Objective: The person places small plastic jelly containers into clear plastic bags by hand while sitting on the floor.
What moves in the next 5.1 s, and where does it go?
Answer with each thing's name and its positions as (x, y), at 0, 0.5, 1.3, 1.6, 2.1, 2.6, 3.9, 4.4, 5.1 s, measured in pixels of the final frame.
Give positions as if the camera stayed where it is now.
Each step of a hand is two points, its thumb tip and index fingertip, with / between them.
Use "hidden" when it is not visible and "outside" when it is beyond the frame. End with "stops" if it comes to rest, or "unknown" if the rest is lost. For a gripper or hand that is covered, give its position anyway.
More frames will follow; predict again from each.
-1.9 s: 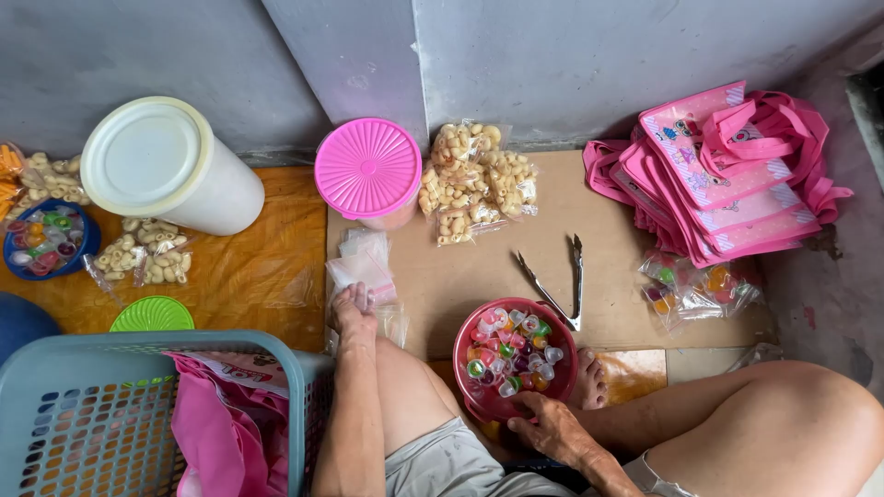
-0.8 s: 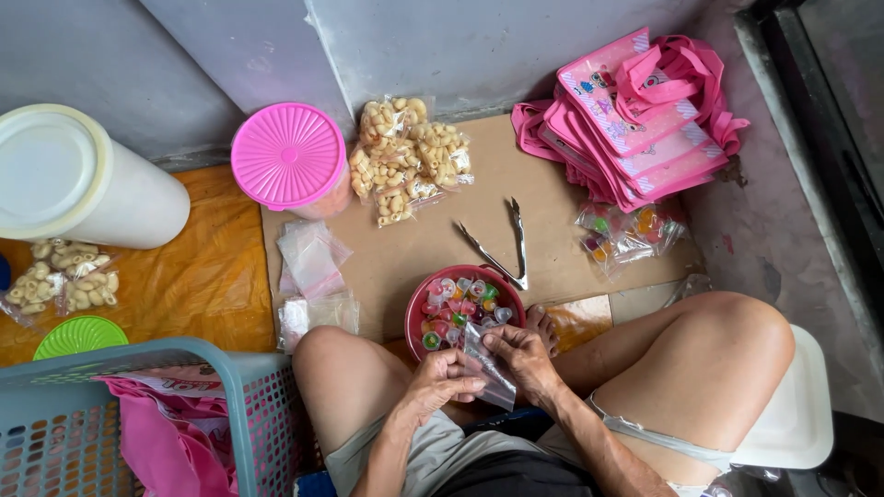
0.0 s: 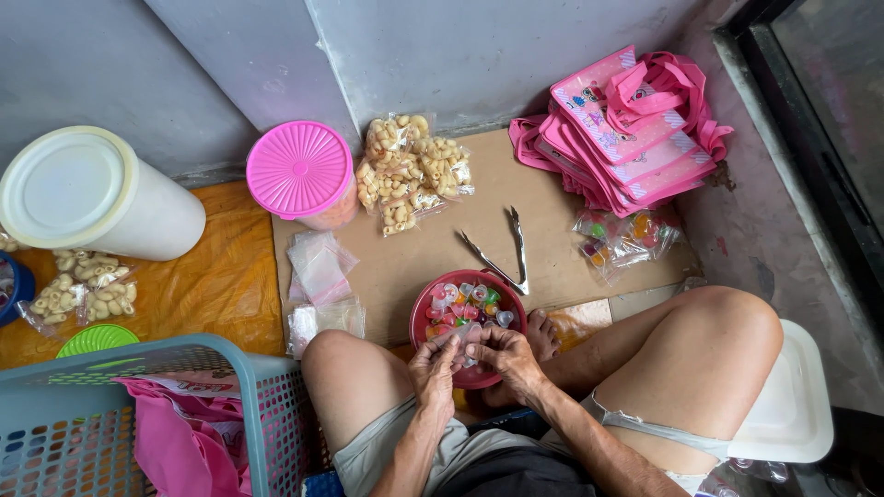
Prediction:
clear plastic bag: (464, 341) (451, 333) (465, 341) (466, 340) (467, 342) (458, 335) (426, 328) (422, 330) (417, 328)
clear jelly cup: hidden hidden hidden hidden hidden hidden hidden (467, 342) (451, 328)
left hand: (455, 336)/(452, 335) (451, 334)/(424, 339) (452, 339)/(452, 336) (458, 343)/(458, 340) (465, 342)/(463, 341) (458, 329)/(461, 318) (438, 322)/(427, 315) (433, 319)/(425, 316) (430, 317)/(419, 319)
right hand: (468, 348)/(469, 340) (473, 340)/(472, 344) (470, 345)/(472, 350) (468, 344)/(482, 334) (474, 335)/(476, 330) (473, 340)/(472, 324) (476, 349)/(474, 345) (466, 349)/(464, 335) (448, 333)/(452, 321)

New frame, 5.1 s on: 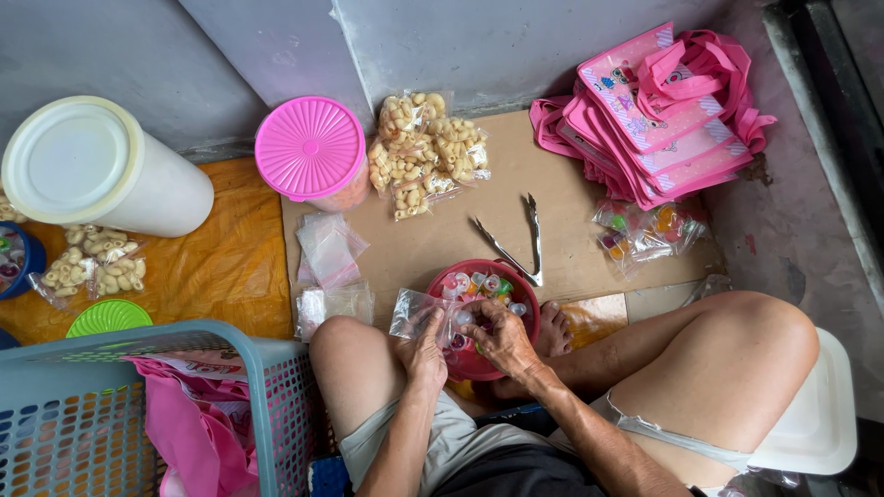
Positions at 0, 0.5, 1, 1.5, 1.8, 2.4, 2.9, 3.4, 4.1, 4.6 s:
clear jelly cup: (463, 320) (455, 319) (448, 317) (442, 313) (435, 309) hidden hidden hidden hidden hidden
green jelly cup: hidden hidden hidden hidden hidden hidden (470, 330) (475, 316) (452, 322) (448, 326)
left hand: (441, 307)/(430, 309) (471, 314)/(452, 301) (468, 313)/(445, 299) (452, 308)/(445, 296) (431, 306)/(436, 297) (413, 307)/(421, 296) (419, 307)/(420, 296) (437, 310)/(420, 294) (447, 309)/(423, 291) (455, 309)/(440, 307)
right hand: (460, 326)/(464, 313) (466, 323)/(467, 317) (466, 324)/(461, 331) (466, 328)/(464, 333) (450, 335)/(443, 342) (476, 352)/(479, 345) (467, 351)/(473, 325) (465, 330)/(472, 309) (456, 328)/(455, 315) (450, 330)/(449, 321)

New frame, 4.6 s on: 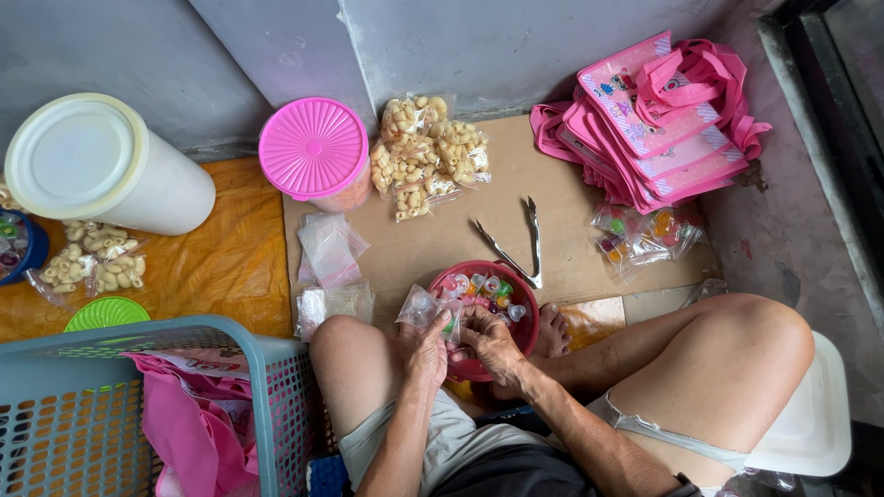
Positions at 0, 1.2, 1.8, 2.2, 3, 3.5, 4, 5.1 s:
green jelly cup: (447, 326) (420, 318) (408, 322) (418, 321) stops
green jelly cup: hidden hidden hidden hidden (467, 313) (460, 315) (455, 315) (432, 306)
left hand: (454, 310)/(439, 307) (439, 304)/(437, 297) (423, 307)/(417, 301) (445, 315)/(427, 304) (445, 312)/(423, 305) (457, 319)/(435, 310) (455, 316)/(427, 306) (436, 306)/(422, 303)
right hand: (450, 329)/(449, 321) (466, 339)/(442, 334) (452, 358)/(447, 344) (454, 357)/(474, 341) (463, 325)/(462, 304) (460, 324)/(459, 310) (457, 323)/(461, 321) (462, 327)/(458, 333)

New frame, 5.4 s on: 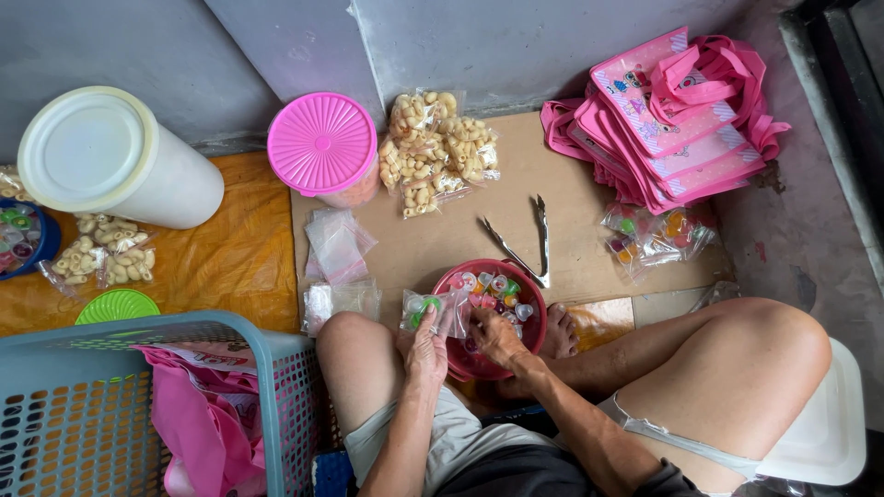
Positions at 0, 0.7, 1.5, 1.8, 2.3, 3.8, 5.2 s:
clear plastic bag: (435, 312) (438, 312) (436, 311) (436, 312) (437, 309) (439, 310) (470, 319)
green jelly cup: (416, 319) (418, 317) (420, 318) (421, 319) (423, 317) (425, 315) (461, 327)
green jelly cup: (432, 304) (435, 304) (433, 306) (433, 307) (437, 305) (436, 301) (477, 333)
purple jelly cup: hidden (492, 321) (500, 311) (495, 308) (468, 309) (454, 313) (476, 320)
left hand: (438, 306)/(428, 302) (442, 308)/(429, 301) (453, 314)/(432, 302) (451, 315)/(432, 304) (459, 308)/(432, 296) (449, 301)/(426, 299) (451, 306)/(457, 310)
right hand: (468, 329)/(464, 322) (476, 355)/(487, 339) (471, 316)/(482, 314) (472, 320)/(480, 298) (465, 317)/(470, 300) (463, 319)/(460, 317) (484, 303)/(490, 288)

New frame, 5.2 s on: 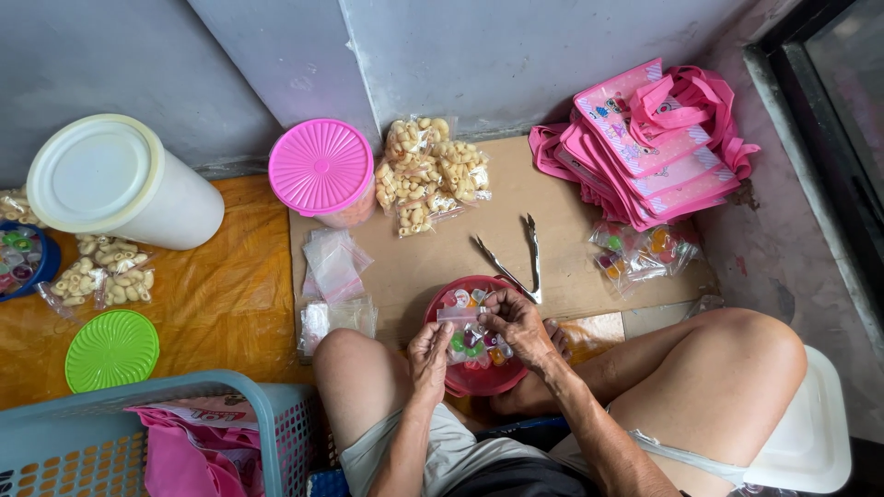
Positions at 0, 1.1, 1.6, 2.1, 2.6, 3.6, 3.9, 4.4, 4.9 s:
clear plastic bag: (466, 335) (468, 337) (471, 339) (464, 338) (464, 341) (465, 336) (464, 334) (579, 268) (628, 242)
green jelly cup: (457, 344) (460, 347) (465, 350) (465, 353) (466, 352) (458, 344) (456, 339) (571, 277) (625, 241)
green jelly cup: (472, 349) (471, 353) (475, 356) hidden hidden (473, 353) (516, 315) (574, 265) (638, 238)
left hand: (447, 324)/(453, 327) (453, 329)/(456, 334) (460, 331)/(460, 339) (465, 333)/(456, 323) (461, 329)/(438, 316) (447, 321)/(447, 319) (448, 317)/(457, 324) (431, 321)/(435, 321) (404, 323)/(408, 322)
right hand: (478, 319)/(484, 305) (477, 321)/(489, 310) (474, 323)/(487, 312) (472, 325)/(486, 312) (471, 332)/(480, 316) (485, 315)/(486, 309) (445, 341)/(457, 329) (578, 265)/(588, 259) (540, 268)/(553, 265)

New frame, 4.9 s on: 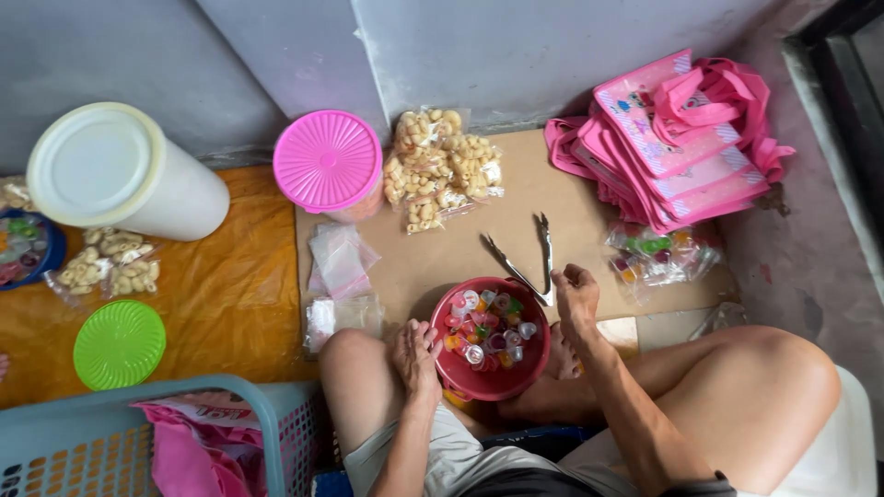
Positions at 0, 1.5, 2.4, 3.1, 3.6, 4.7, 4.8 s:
clear plastic bag: hidden (342, 256) (474, 328) (487, 321) (473, 322) (422, 318) (420, 318)
left hand: (412, 324)/(416, 322) (354, 279)/(345, 275) (450, 315)/(453, 326) (336, 258)/(324, 262) (464, 328)/(484, 330) (441, 324)/(440, 331) (438, 321)/(438, 328)
right hand: (555, 270)/(567, 267) (490, 390)/(486, 362) (495, 325)/(494, 330) (504, 327)/(502, 333) (489, 326)/(484, 330) (458, 366)/(456, 358) (468, 347)/(468, 342)

